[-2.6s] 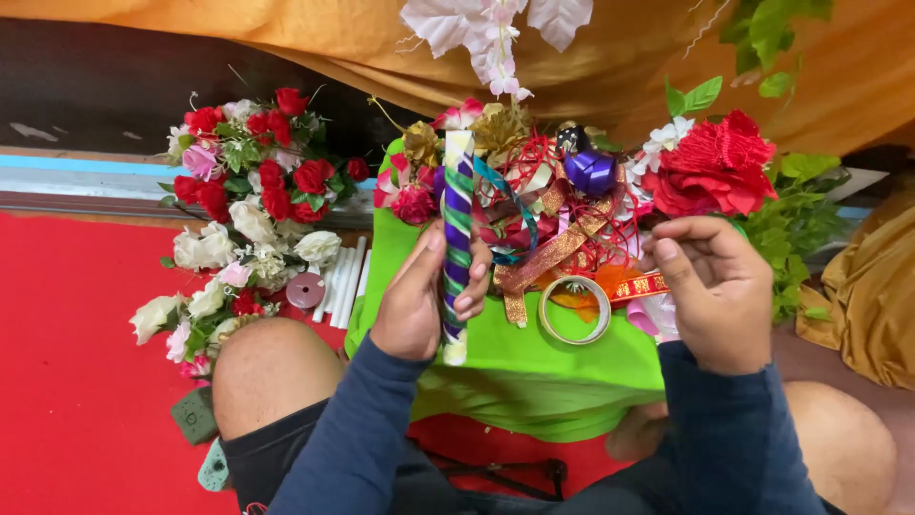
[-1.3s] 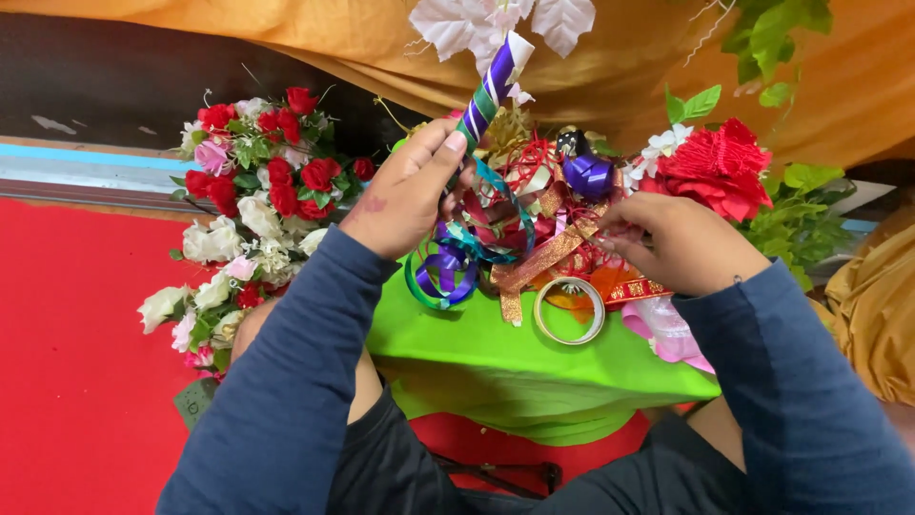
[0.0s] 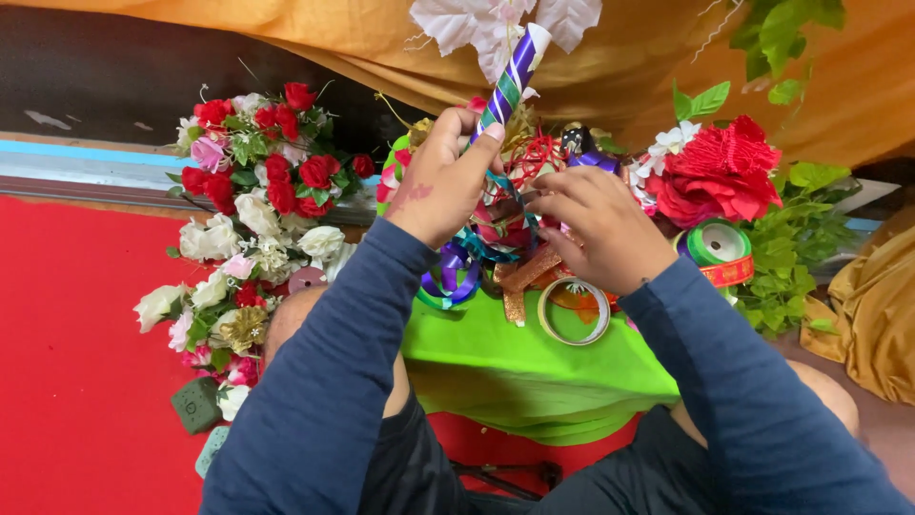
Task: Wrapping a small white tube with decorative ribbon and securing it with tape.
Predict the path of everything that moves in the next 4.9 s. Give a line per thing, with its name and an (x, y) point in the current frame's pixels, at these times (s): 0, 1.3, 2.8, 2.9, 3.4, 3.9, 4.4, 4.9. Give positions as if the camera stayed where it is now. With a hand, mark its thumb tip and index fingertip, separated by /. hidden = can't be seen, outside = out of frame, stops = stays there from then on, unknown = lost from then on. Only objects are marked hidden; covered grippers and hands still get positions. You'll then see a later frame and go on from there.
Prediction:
white tube wrapped in purple and green ribbon: (489, 126) (524, 165) (544, 183) (531, 172) (410, 102) (498, 128) (547, 176) (539, 165)
dark red satin ribbon: (503, 215) (561, 202) (588, 212) (580, 205) (546, 124) (527, 267) (542, 277) (549, 269)
small cream piece of tape: hidden hidden hidden hidden hidden (671, 164) (600, 206) (610, 184)
left hand: (497, 130)/(497, 134) (545, 204)/(547, 171) (579, 206)/(590, 169) (565, 194)/(574, 171) (458, 99)/(457, 73) (544, 155)/(545, 126) (582, 207)/(585, 200) (584, 194)/(584, 175)
right hand: (540, 228)/(531, 204) (573, 203)/(575, 188) (601, 212)/(599, 218) (600, 216)/(598, 214) (679, 140)/(678, 144) (618, 188)/(695, 122) (572, 228)/(628, 150) (600, 194)/(603, 185)

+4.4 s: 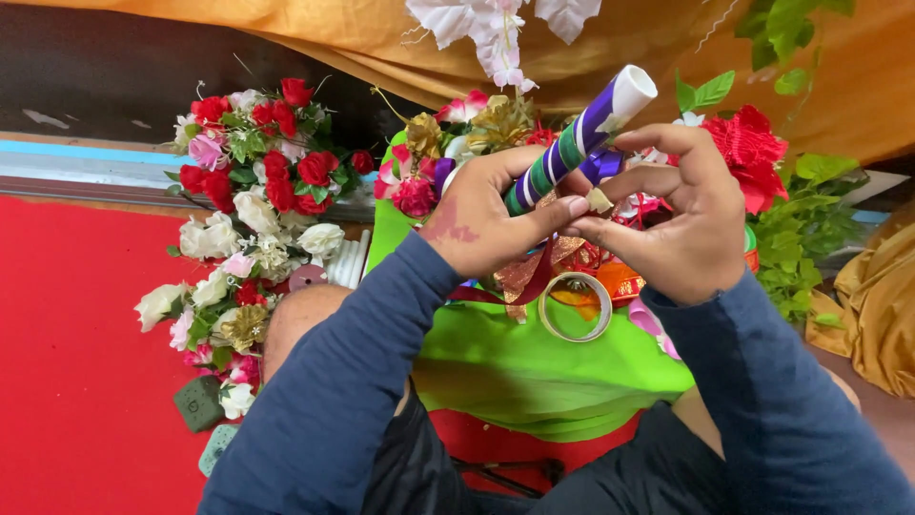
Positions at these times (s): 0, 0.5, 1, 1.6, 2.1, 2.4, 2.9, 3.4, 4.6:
white tube wrapped in purple and green ribbon: (545, 172) (537, 160) (544, 168) (544, 168) (542, 166) (544, 171) (539, 174) (535, 171) (527, 165)
dark red satin ribbon: (540, 275) (548, 266) (524, 268) (519, 281) (520, 277) (524, 277) (537, 269) (544, 261) (504, 268)
small cream piece of tape: (599, 202) (610, 179) (584, 184) (577, 196) (577, 194) (575, 201) (572, 212) (574, 207) (587, 180)
left hand: (581, 203)/(584, 196) (582, 189)/(583, 170) (565, 188)/(573, 185) (566, 187)/(563, 197) (572, 187)/(565, 198) (574, 187)/(566, 203) (570, 197)/(534, 224) (568, 192)/(545, 215) (575, 175)/(562, 190)
right hand: (571, 225)/(628, 144) (600, 189)/(603, 180) (604, 175)/(595, 160) (586, 194)/(591, 189) (595, 189)/(594, 192) (586, 195)/(592, 192) (578, 208)/(587, 207) (582, 203)/(587, 203) (587, 176)/(594, 181)

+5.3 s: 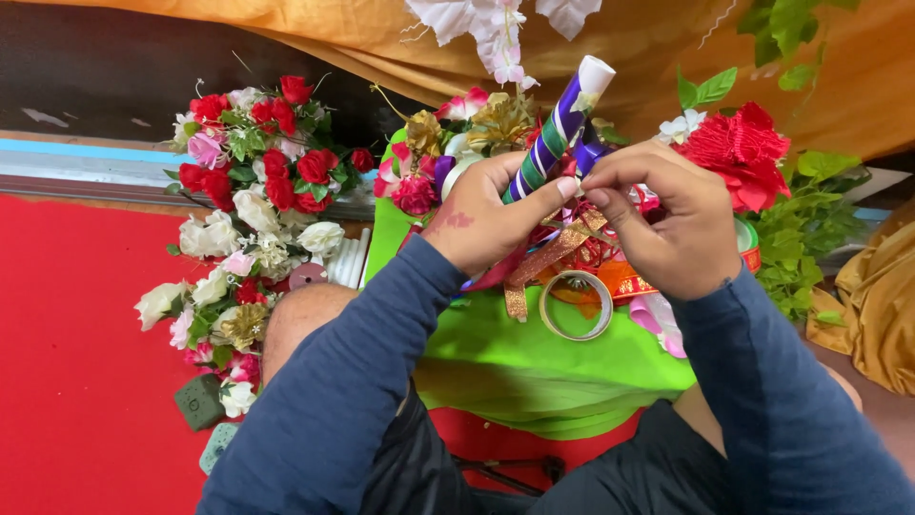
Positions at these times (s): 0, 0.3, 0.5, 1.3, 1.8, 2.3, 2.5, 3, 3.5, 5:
white tube wrapped in purple and green ribbon: (532, 169) (524, 201) (519, 221) (525, 241) (522, 238) (509, 234) (502, 239) (492, 228) (483, 231) (528, 262)
dark red satin ribbon: (500, 269) (409, 251) (411, 255) (406, 265) (405, 269) (404, 265) (402, 265) (405, 263) (405, 257) (401, 268)
small cream piece of tape: (579, 187) (569, 222) (563, 245) (564, 264) (558, 260) (556, 251) (548, 246) (537, 238) (534, 237) (577, 279)
left hand: (574, 182)/(579, 180) (568, 208)/(552, 234) (558, 226)/(552, 241) (565, 260)/(559, 270) (553, 247)/(551, 256) (550, 240)/(543, 247) (540, 239)/(534, 245) (528, 230)/(523, 231) (514, 232)/(508, 228) (568, 282)/(573, 257)
right hand: (592, 186)/(593, 187) (577, 223)/(575, 221) (569, 246)/(570, 237) (580, 255)/(573, 257) (606, 243)/(601, 232) (593, 251)/(579, 254) (586, 260)/(579, 259) (611, 255)/(608, 253) (544, 313)/(525, 303) (586, 286)/(600, 230)

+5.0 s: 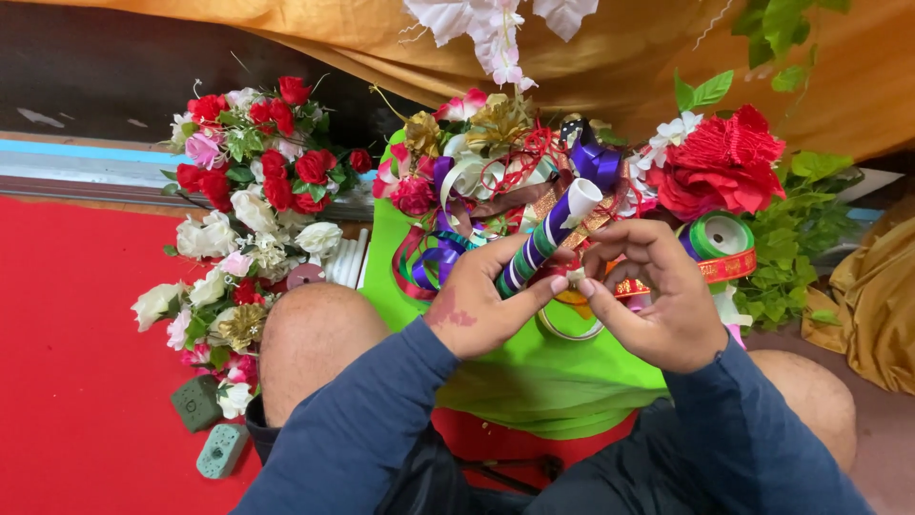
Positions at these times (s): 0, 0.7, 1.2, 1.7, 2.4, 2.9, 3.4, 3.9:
white tube wrapped in purple and green ribbon: (526, 260) (533, 267) (527, 261) (528, 259) (527, 256) (519, 249) (524, 252) (514, 241)
small cream piece of tape: (575, 278) hidden hidden hidden hidden (565, 266) (555, 261) (546, 257)
left hand: (566, 280)/(570, 256) (556, 280)/(556, 278) (553, 279)/(555, 285) (553, 277)/(555, 272) (553, 271)/(554, 277) (557, 259)/(557, 265) (556, 266)/(554, 278) (544, 255)/(543, 259)
right hand: (583, 284)/(598, 229) (571, 280)/(570, 270) (570, 285)/(569, 282) (570, 283)/(569, 267) (568, 274)/(571, 274) (576, 271)/(581, 242) (565, 270)/(568, 271) (580, 276)/(583, 283)

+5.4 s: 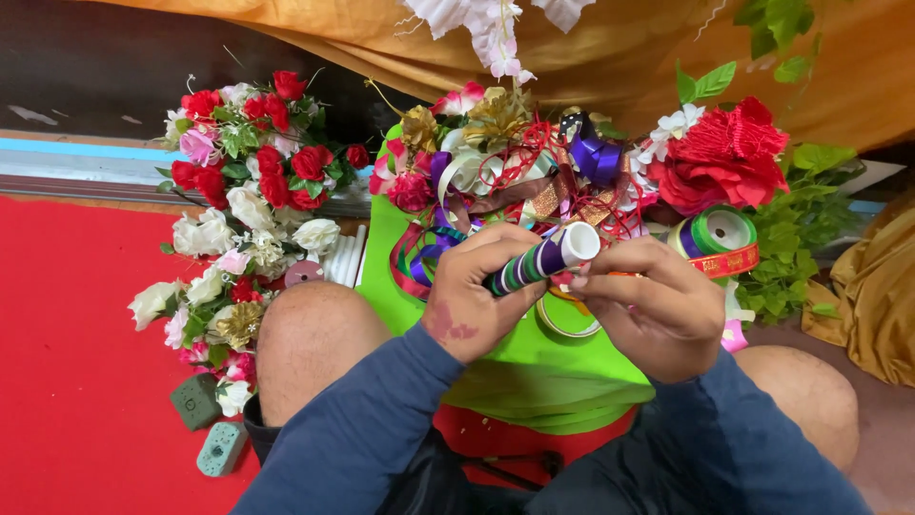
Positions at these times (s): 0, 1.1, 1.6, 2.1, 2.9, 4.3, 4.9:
white tube wrapped in purple and green ribbon: (523, 269) (528, 261) (528, 261) (546, 284) (544, 277) (545, 280) (536, 273)
right hand: (573, 278)/(573, 288) (578, 259)/(576, 253) (568, 262)/(566, 261) (584, 273)/(589, 283) (580, 266)/(606, 296) (576, 272)/(577, 273) (576, 275)/(574, 280)

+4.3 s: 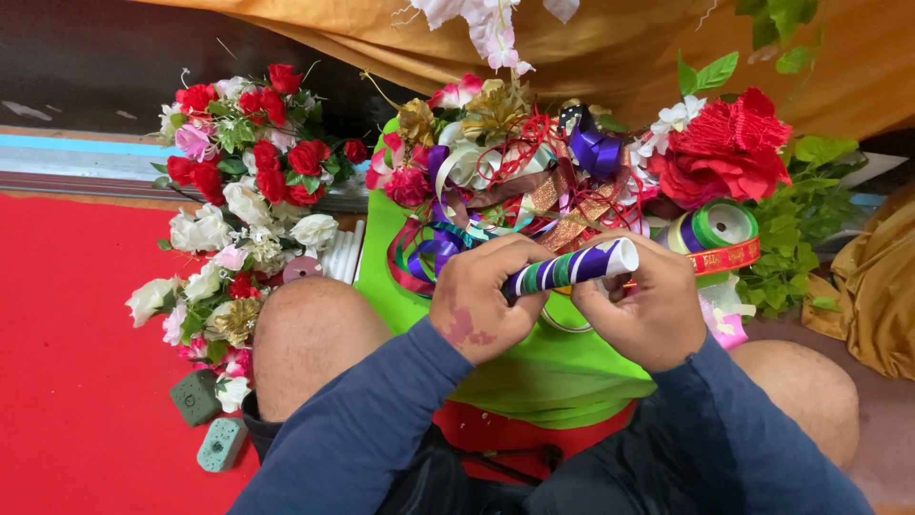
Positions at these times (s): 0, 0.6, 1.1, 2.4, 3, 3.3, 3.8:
white tube wrapped in purple and green ribbon: (543, 275) (534, 268) (539, 277) (536, 274) (539, 278) (520, 258) (519, 258)
small cream piece of tape: hidden hidden (562, 292) hidden hidden (563, 265) hidden
left hand: (541, 277)/(557, 266) (551, 280)/(557, 271) (548, 291)/(560, 286) (541, 281)/(549, 276) (546, 293)/(550, 288) (541, 268)/(544, 277) (550, 265)/(546, 281)
right hand: (575, 266)/(575, 268) (574, 270)/(573, 275) (582, 285)/(569, 279) (571, 270)/(580, 282) (578, 291)/(562, 279) (583, 265)/(582, 257) (559, 271)/(565, 268)

